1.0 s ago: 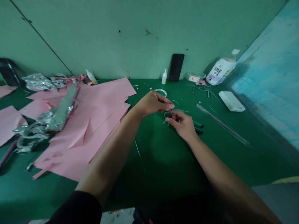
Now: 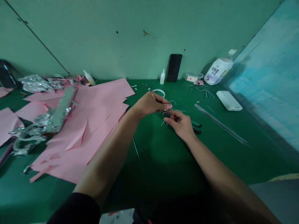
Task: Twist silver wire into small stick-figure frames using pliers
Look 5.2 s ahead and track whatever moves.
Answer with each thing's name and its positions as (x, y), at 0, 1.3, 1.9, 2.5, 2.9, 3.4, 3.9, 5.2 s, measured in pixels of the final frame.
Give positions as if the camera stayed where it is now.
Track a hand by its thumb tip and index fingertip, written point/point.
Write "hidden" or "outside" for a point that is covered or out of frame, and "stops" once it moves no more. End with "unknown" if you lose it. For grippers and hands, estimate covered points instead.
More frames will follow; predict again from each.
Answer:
wire stick figure: (168, 111) (167, 105) (162, 102) (156, 99) (143, 101) (156, 126) stops
small wire ring: (166, 115) (166, 117) (166, 116) (165, 117) (165, 118) (175, 116) (165, 122) (165, 123)
left hand: (172, 107)/(171, 106) (171, 98)/(170, 96) (164, 91)/(163, 90) (157, 87)/(155, 86) (151, 94)/(150, 93) (146, 116)/(146, 117) (165, 149)/(158, 137) (162, 147)/(159, 136)
right hand: (164, 118)/(165, 112) (163, 119)/(164, 113) (164, 120)/(164, 113) (164, 120)/(164, 113) (163, 121)/(164, 115) (172, 117)/(175, 111) (164, 126)/(164, 118) (167, 125)/(161, 120)

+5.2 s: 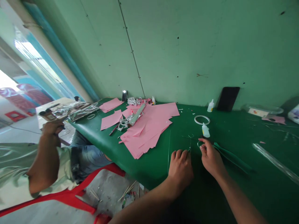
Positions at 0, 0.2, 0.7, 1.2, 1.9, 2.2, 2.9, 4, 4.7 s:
small wire ring: (200, 144) (202, 144) (200, 142) (198, 145) (197, 143) (197, 144) hidden (207, 149) (207, 149)
green-handled pliers: (229, 156) (229, 156) (229, 156) (229, 156) (229, 156) (229, 156) (229, 156) (223, 145) (242, 149)
left hand: (191, 163)/(192, 153) (192, 163)/(194, 156) (192, 162)/(196, 158) (198, 166)/(198, 161) (196, 165)/(198, 158) (191, 162)/(192, 151) (197, 165)/(195, 153) (185, 154)/(181, 147) (186, 156)/(184, 151)
right hand: (202, 146)/(198, 140) (203, 146)/(199, 139) (199, 142)/(198, 138) (197, 144)/(197, 141) (195, 143)/(196, 140) (195, 143)/(198, 140) (197, 147)/(198, 146) (222, 151)/(222, 141) (265, 148)/(269, 149)

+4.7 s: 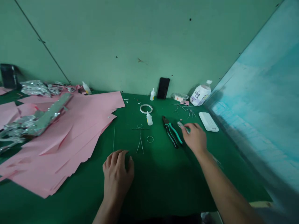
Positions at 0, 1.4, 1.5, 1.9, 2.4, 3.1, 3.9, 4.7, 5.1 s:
long silver wire strand: hidden (139, 157) (141, 166) (147, 170) (144, 149) (152, 153) (159, 172) (155, 166) (155, 159)
left hand: (130, 157)/(128, 152) (149, 173)/(153, 165) (147, 173)/(151, 171) (125, 171)/(131, 170) (125, 155)/(129, 155) (126, 148)/(135, 153) (152, 159)/(152, 178) (144, 149)/(146, 161) (155, 159)/(158, 171)
right hand: (183, 127)/(184, 126) (159, 171)/(157, 174) (153, 180)/(150, 184) (169, 174)/(173, 180) (159, 145)/(155, 145) (173, 133)/(169, 139) (167, 138)/(168, 146) (163, 146)/(160, 142) (159, 151)/(154, 148)

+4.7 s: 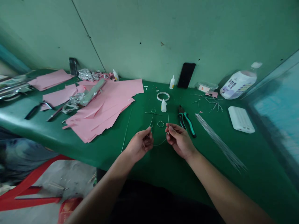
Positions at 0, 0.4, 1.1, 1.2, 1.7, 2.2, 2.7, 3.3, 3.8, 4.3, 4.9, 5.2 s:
long silver wire strand: (159, 145) (160, 139) (158, 151) (158, 151) (159, 149) (158, 138) (159, 136) (160, 136) (159, 134) (158, 133) (156, 140) (156, 141)
left hand: (151, 127)/(150, 137) (158, 137)/(160, 148) (159, 140)/(157, 149) (159, 141)/(157, 148) (157, 144)/(157, 147) (157, 139)/(158, 145) (155, 136)/(160, 139) (158, 141)/(158, 138) (157, 139)/(156, 139) (156, 137)/(154, 140) (152, 136)/(150, 138) (151, 137)/(153, 139)
right hand: (168, 128)/(167, 125) (163, 132)/(160, 129) (158, 141)/(157, 143) (158, 139)/(157, 142) (160, 138)/(160, 142) (161, 138)/(158, 140) (163, 136)/(162, 140) (161, 136)/(164, 142) (162, 136)/(165, 142) (163, 134)/(165, 139) (163, 137)/(161, 139) (160, 141)/(162, 144)

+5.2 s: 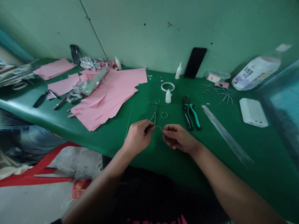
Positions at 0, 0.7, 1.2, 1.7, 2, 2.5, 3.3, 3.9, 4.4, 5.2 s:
long silver wire strand: (158, 131) (157, 134) (161, 140) (161, 141) (163, 140) (164, 133) (162, 139) (163, 136) (166, 141) (161, 141)
left hand: (154, 127)/(155, 129) (155, 127)/(155, 131) (160, 128)/(157, 137) (159, 126)/(159, 135) (162, 130)/(158, 136) (159, 129)/(158, 135) (159, 130)/(155, 137) (158, 133)/(155, 136) (161, 127)/(160, 141) (158, 138)/(155, 139)
right hand: (163, 132)/(165, 135) (162, 132)/(161, 134) (163, 133)/(167, 139) (163, 132)/(167, 138) (163, 130)/(163, 136) (167, 124)/(165, 127) (166, 131)/(165, 135) (166, 129)/(166, 133) (161, 136)/(162, 140) (162, 133)/(164, 138)

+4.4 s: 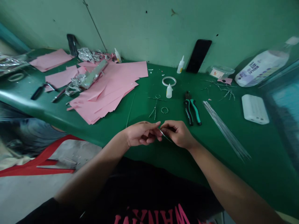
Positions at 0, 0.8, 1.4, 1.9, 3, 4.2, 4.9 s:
long silver wire strand: (165, 135) (160, 135) (162, 130) (162, 126) (158, 126) (158, 122) (156, 103)
left hand: (161, 122)/(160, 135) (157, 132)/(155, 134) (157, 130)/(154, 131) (159, 124)/(156, 126) (153, 122)/(152, 128) (159, 117)/(153, 120) (153, 97)/(151, 103)
right hand: (160, 130)/(161, 134) (162, 128)/(164, 132) (165, 124)/(166, 127) (168, 120)/(169, 124) (155, 137)/(156, 117) (157, 132)/(159, 114) (160, 100)/(157, 99)

